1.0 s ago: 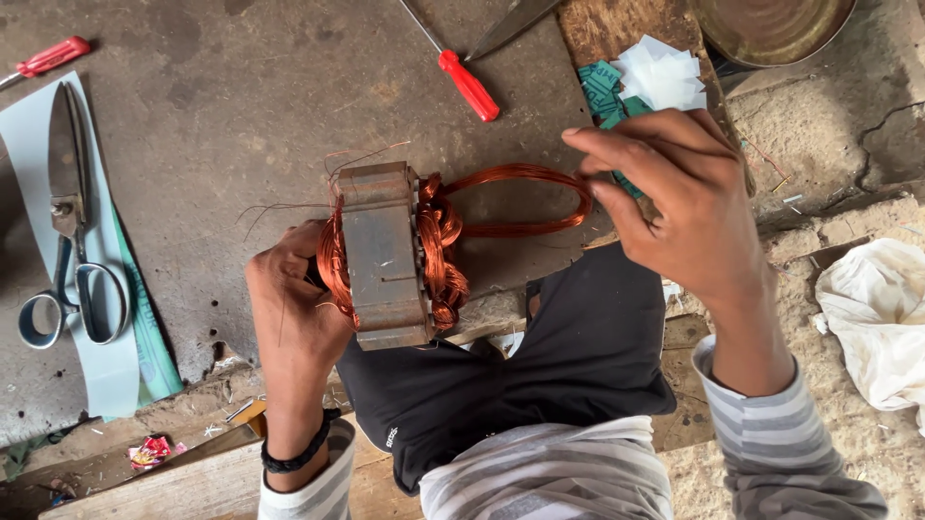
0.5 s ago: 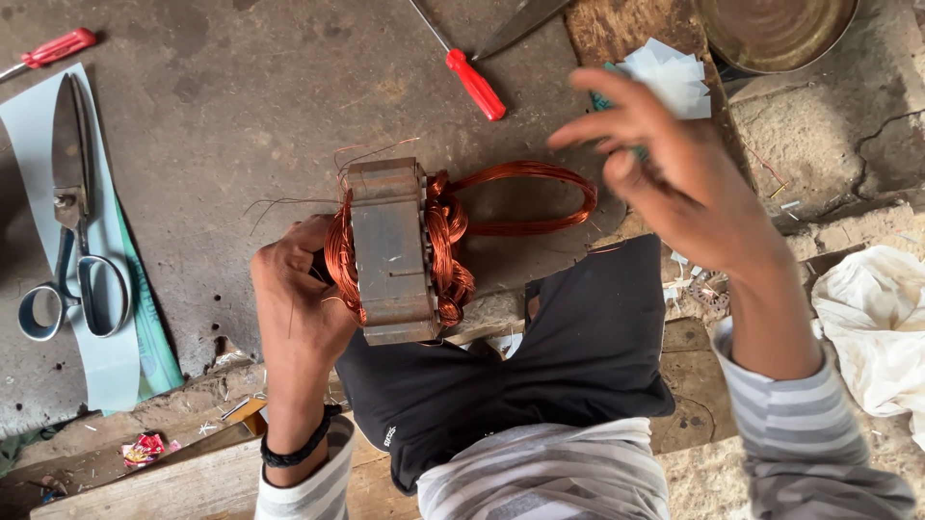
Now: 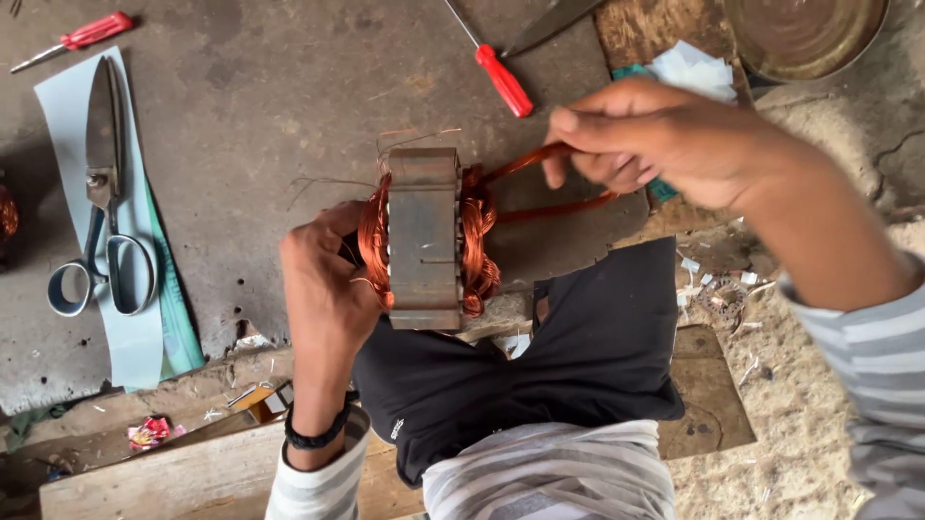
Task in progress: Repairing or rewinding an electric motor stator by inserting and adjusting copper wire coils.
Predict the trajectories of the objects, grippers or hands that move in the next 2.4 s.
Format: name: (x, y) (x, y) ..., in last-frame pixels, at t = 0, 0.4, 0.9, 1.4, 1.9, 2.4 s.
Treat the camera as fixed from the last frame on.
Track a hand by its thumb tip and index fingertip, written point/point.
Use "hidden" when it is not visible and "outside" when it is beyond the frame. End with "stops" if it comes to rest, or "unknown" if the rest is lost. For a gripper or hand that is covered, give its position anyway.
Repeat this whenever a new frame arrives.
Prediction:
copper wire coil loop: (556, 182) (555, 194) (553, 178) (566, 182) (573, 196) (575, 197)
left hand: (383, 253)/(385, 218) (385, 251)/(380, 239) (390, 255)/(383, 231) (398, 239)/(387, 235) (392, 230)/(381, 236) (391, 227)/(380, 245)
right hand: (557, 145)/(569, 191) (522, 162)/(544, 201) (601, 243)/(585, 200) (610, 171)/(580, 148) (645, 184)/(609, 171) (673, 199)/(614, 145)

